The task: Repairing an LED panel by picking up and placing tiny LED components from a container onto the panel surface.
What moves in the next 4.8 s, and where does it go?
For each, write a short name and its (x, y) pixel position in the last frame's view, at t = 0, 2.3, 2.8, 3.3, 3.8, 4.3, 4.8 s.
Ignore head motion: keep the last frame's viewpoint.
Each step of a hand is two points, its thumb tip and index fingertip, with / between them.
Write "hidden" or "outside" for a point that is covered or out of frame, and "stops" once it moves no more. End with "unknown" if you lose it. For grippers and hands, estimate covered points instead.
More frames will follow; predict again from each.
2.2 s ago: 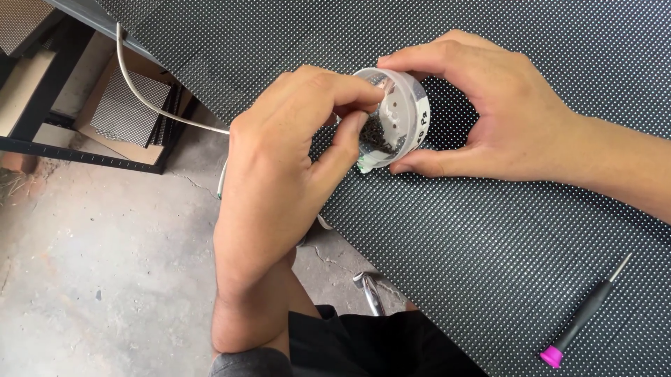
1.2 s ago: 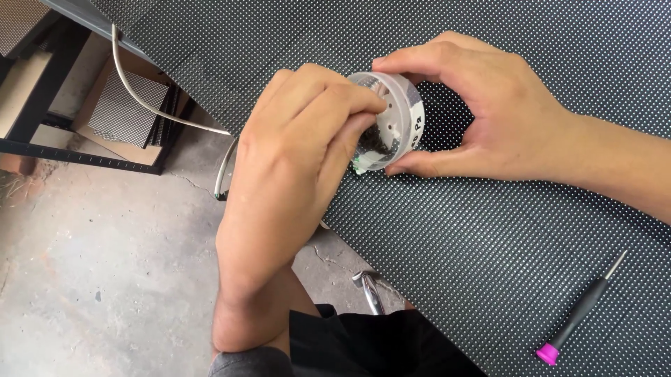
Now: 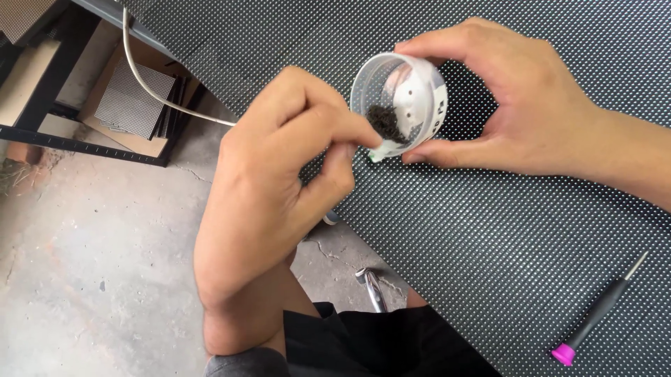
left hand: (343, 132)/(375, 140) (361, 170)/(398, 150) (373, 111)/(376, 99) (400, 84)/(398, 86) (384, 82)/(408, 80) (372, 84)/(400, 77) (369, 89)/(392, 102)

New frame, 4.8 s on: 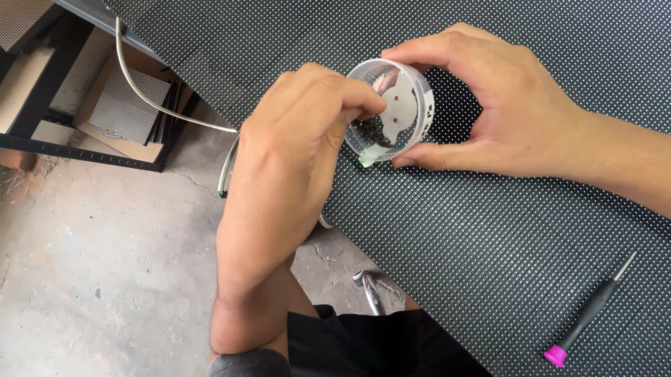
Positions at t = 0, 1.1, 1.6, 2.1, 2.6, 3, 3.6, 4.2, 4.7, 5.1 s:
clear plastic cup of tiny black screws: (390, 110) (393, 109) (391, 109) (391, 112) (391, 115) (394, 114) (391, 113) (394, 112) (390, 109) (395, 83)
left hand: (353, 99)/(376, 111) (367, 97)/(389, 80) (361, 90)/(381, 76) (374, 115)/(389, 79) (370, 118)/(392, 107) (362, 104)/(385, 66) (358, 92)/(385, 62) (376, 108)/(382, 109) (324, 112)/(358, 113) (333, 159)/(341, 101)
right hand: (395, 164)/(387, 58) (400, 163)/(392, 52) (401, 163)/(391, 56) (399, 165)/(391, 58) (398, 171)/(396, 60) (401, 170)/(396, 59) (400, 171)/(395, 58) (400, 171)/(395, 61) (398, 166)/(396, 58) (397, 144)/(407, 35)

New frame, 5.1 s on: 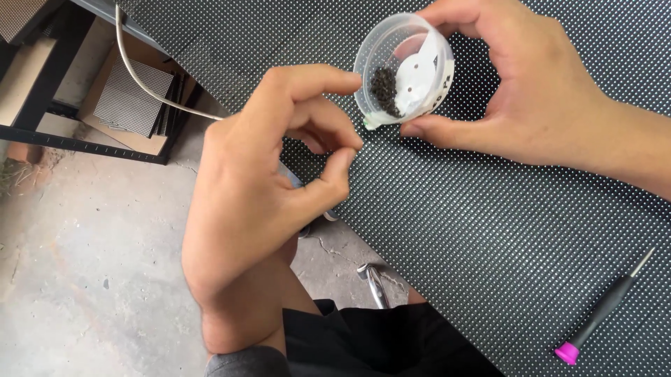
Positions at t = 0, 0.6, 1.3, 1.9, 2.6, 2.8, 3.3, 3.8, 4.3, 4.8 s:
clear plastic cup of tiny black screws: (405, 69) (402, 67) (401, 68) (402, 67) (401, 68) (397, 81) (398, 90) stops
left hand: (340, 150)/(349, 88) (324, 148)/(362, 97) (337, 142)/(383, 106) (308, 167)/(375, 102) (312, 122)/(347, 72) (362, 89)/(363, 85) (379, 73)/(372, 91) (382, 78)/(393, 72) (357, 92)/(395, 62) (350, 104)/(374, 58)
right hand: (407, 134)/(419, 18) (406, 127)/(425, 32) (408, 126)/(426, 25) (407, 129)/(416, 22) (404, 134)/(412, 19) (404, 142)/(404, 27) (404, 148)/(407, 34) (405, 154)/(403, 47) stops

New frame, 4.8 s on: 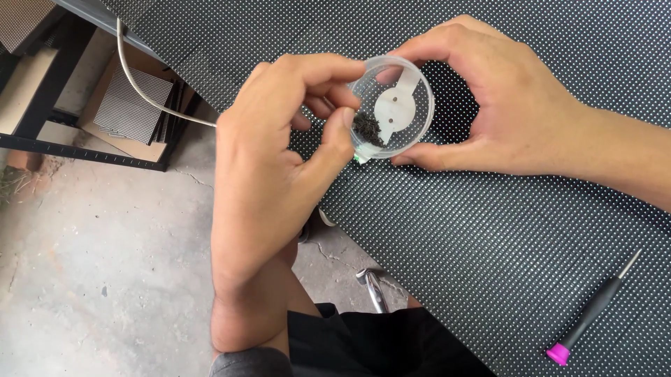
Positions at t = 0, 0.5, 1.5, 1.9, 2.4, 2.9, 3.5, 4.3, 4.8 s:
clear plastic cup of tiny black screws: (388, 107) (404, 51) (401, 57) (400, 57) (400, 56) (387, 85) stops
left hand: (341, 116)/(362, 74) (356, 144)/(373, 128) (362, 137)/(391, 114) (362, 141)/(399, 110) (336, 156)/(372, 99) (373, 100)/(364, 91) (379, 86)/(368, 94) (366, 90)/(397, 53) (367, 94)/(391, 84)
right hand: (395, 161)/(391, 62) (397, 100)/(431, 31) (395, 105)/(427, 30) (393, 105)/(423, 34) (392, 105)/(423, 34) (386, 131)/(400, 35) (394, 134)/(404, 36) (393, 142)/(398, 38) (392, 141)/(398, 41)

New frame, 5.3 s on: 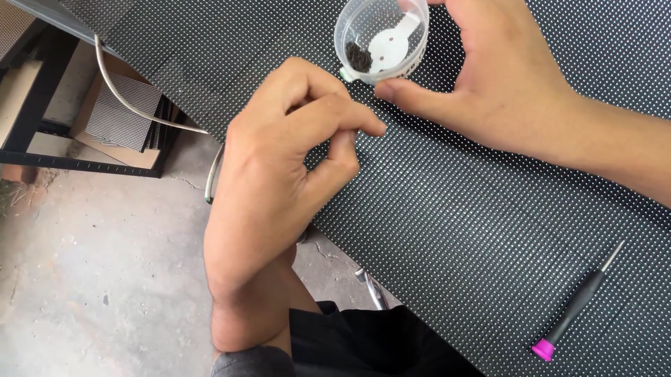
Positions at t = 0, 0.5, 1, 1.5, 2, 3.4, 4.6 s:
clear plastic cup of tiny black screws: (382, 36) (381, 41) (381, 45) (379, 46) hidden (382, 59) (378, 68)
left hand: (345, 124)/(379, 130) (349, 127)/(386, 80) (355, 127)/(391, 86) (355, 114)/(399, 84) (335, 134)/(387, 76) (374, 45)/(389, 43) (345, 75)/(369, 39)

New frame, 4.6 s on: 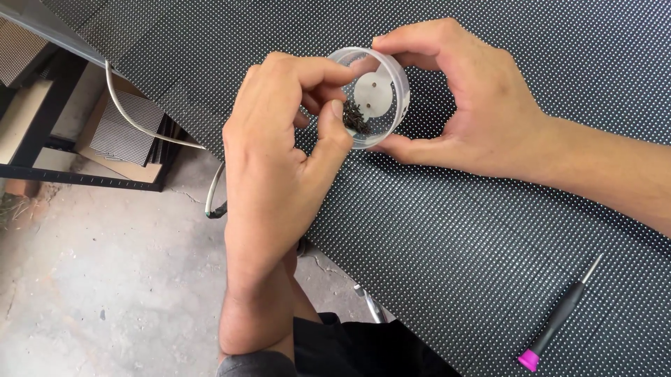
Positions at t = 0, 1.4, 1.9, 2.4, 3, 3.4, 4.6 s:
clear plastic cup of tiny black screws: (364, 97) hidden hidden (380, 49) (372, 85) (376, 77) (375, 86)
left hand: (332, 106)/(352, 77) (364, 109)/(383, 117) (360, 115)/(391, 128) (346, 146)/(375, 140) (363, 82)/(355, 69) (359, 74)/(355, 82) (343, 84)/(359, 80)

